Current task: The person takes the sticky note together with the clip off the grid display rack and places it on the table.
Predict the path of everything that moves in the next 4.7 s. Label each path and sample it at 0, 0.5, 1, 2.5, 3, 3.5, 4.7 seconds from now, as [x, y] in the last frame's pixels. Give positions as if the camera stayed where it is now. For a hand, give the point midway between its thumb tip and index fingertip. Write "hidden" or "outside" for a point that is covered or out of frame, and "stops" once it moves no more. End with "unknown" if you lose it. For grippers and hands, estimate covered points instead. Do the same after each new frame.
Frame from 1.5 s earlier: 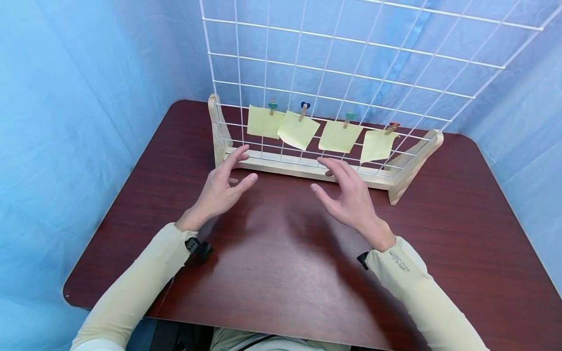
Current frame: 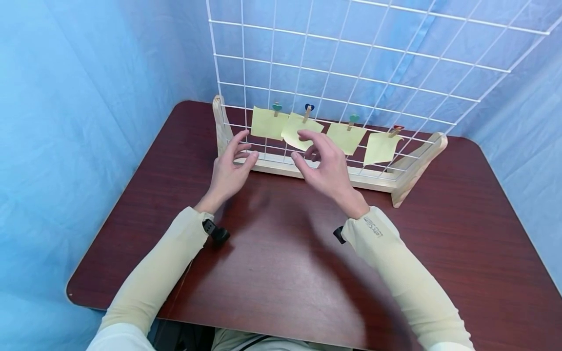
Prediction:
wooden clip with green heart: [277, 109] [277, 109] [277, 109] [277, 111] [275, 111] [275, 110] [290, 118]
right hand: [300, 144] [293, 132] [282, 118] [279, 105] [277, 105] [277, 103] [292, 114]

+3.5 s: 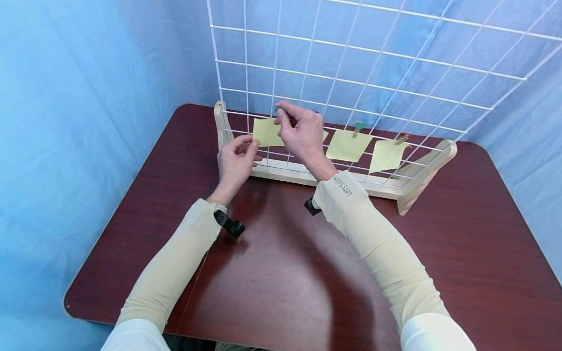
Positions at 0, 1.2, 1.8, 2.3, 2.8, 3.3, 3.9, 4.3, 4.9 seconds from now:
yellow sticky note: [267, 133] [267, 138] [263, 143] [259, 146] [257, 149] [256, 155] [255, 162] [253, 167] [252, 171]
wooden clip with green heart: [278, 116] [294, 125] [298, 135] [298, 143] [300, 148] [301, 155] [302, 162] [300, 167] [297, 173]
left hand: [263, 140] [259, 148] [256, 154] [252, 158] [252, 163] [251, 168] [250, 174] [249, 177] [246, 181]
right hand: [281, 109] [297, 120] [302, 131] [302, 137] [303, 143] [304, 151] [305, 159] [304, 163] [300, 167]

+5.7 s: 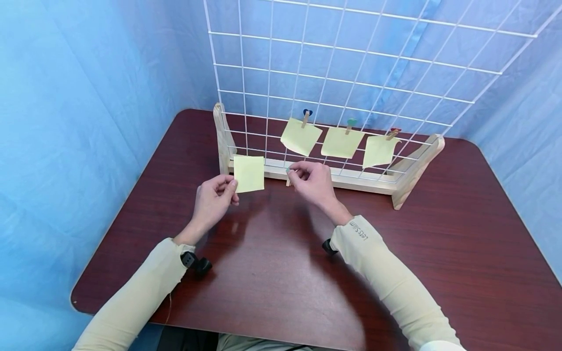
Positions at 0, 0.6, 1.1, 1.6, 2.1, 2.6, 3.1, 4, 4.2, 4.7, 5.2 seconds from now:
yellow sticky note: [249, 174] [249, 177] [249, 180] [249, 180] [249, 185] [248, 187] [248, 191] [248, 194] stops
wooden clip with green heart: [289, 176] [288, 181] [287, 185] [286, 188] [285, 192] [284, 196] [284, 199] [283, 202] stops
left hand: [243, 182] [243, 185] [243, 186] [243, 188] [243, 190] [243, 192] stops
right hand: [294, 170] [293, 175] [292, 178] [290, 182] [290, 185] [289, 189] [289, 191] [288, 194] stops

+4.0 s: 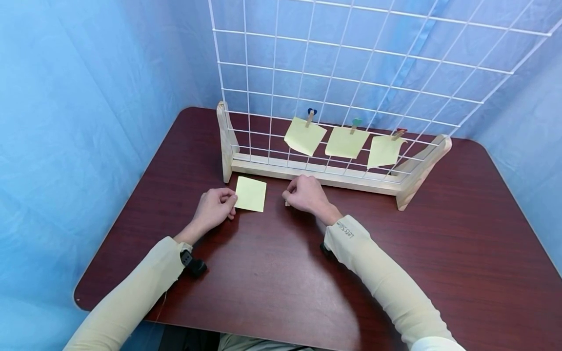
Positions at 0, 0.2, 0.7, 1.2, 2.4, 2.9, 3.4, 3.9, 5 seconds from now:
left hand: [243, 196] [243, 196] [243, 196] [243, 194] [241, 193] [240, 195] [242, 193] [249, 189] [271, 173]
right hand: [291, 194] [292, 196] [290, 195] [290, 196] [292, 189] [293, 188] [294, 185] [300, 175] [309, 148]

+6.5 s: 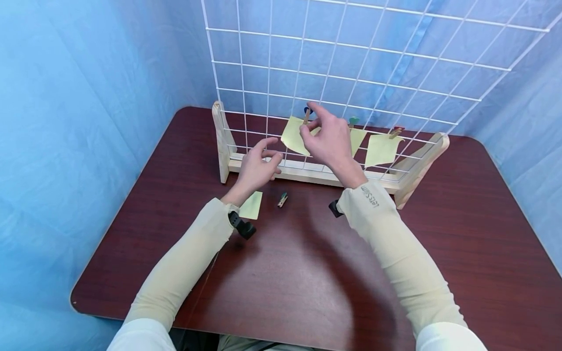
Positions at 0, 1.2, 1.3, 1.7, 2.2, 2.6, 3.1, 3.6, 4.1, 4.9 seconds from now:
yellow sticky note: [296, 136] [296, 135] [296, 135] [296, 135] [295, 135] [294, 136] [295, 138] [295, 143] [295, 150] [290, 165]
wooden clip with dark blue heart: [307, 115] [308, 114] [308, 114] [308, 115] [306, 114] [307, 114] [307, 115] [311, 117] [312, 122] [313, 144]
left hand: [285, 147] [292, 140] [292, 140] [293, 141] [291, 142] [289, 143] [289, 144] [287, 149] [286, 156] [280, 169]
right hand: [309, 114] [309, 110] [309, 111] [310, 117] [309, 116] [310, 117] [311, 117] [314, 120] [316, 124] [318, 146]

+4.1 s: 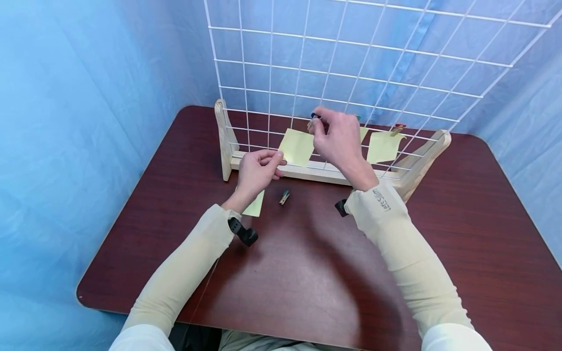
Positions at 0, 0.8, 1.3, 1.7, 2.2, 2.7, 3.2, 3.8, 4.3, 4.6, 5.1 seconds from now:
yellow sticky note: [297, 147] [292, 162] [286, 169] [276, 174] [273, 185] [281, 189] [290, 194] [287, 200] [284, 202] [287, 202] [290, 201]
wooden clip with dark blue heart: [313, 120] [315, 142] [317, 153] [314, 158] [316, 160] [320, 164] [324, 169] [319, 197] [316, 204] stops
left hand: [288, 154] [281, 167] [278, 174] [268, 179] [266, 186] [274, 191] [283, 196] [281, 202] [277, 205] [276, 207] [284, 203]
right hand: [317, 122] [319, 143] [319, 153] [317, 155] [320, 157] [323, 163] [328, 168] [325, 195] [321, 201] stops

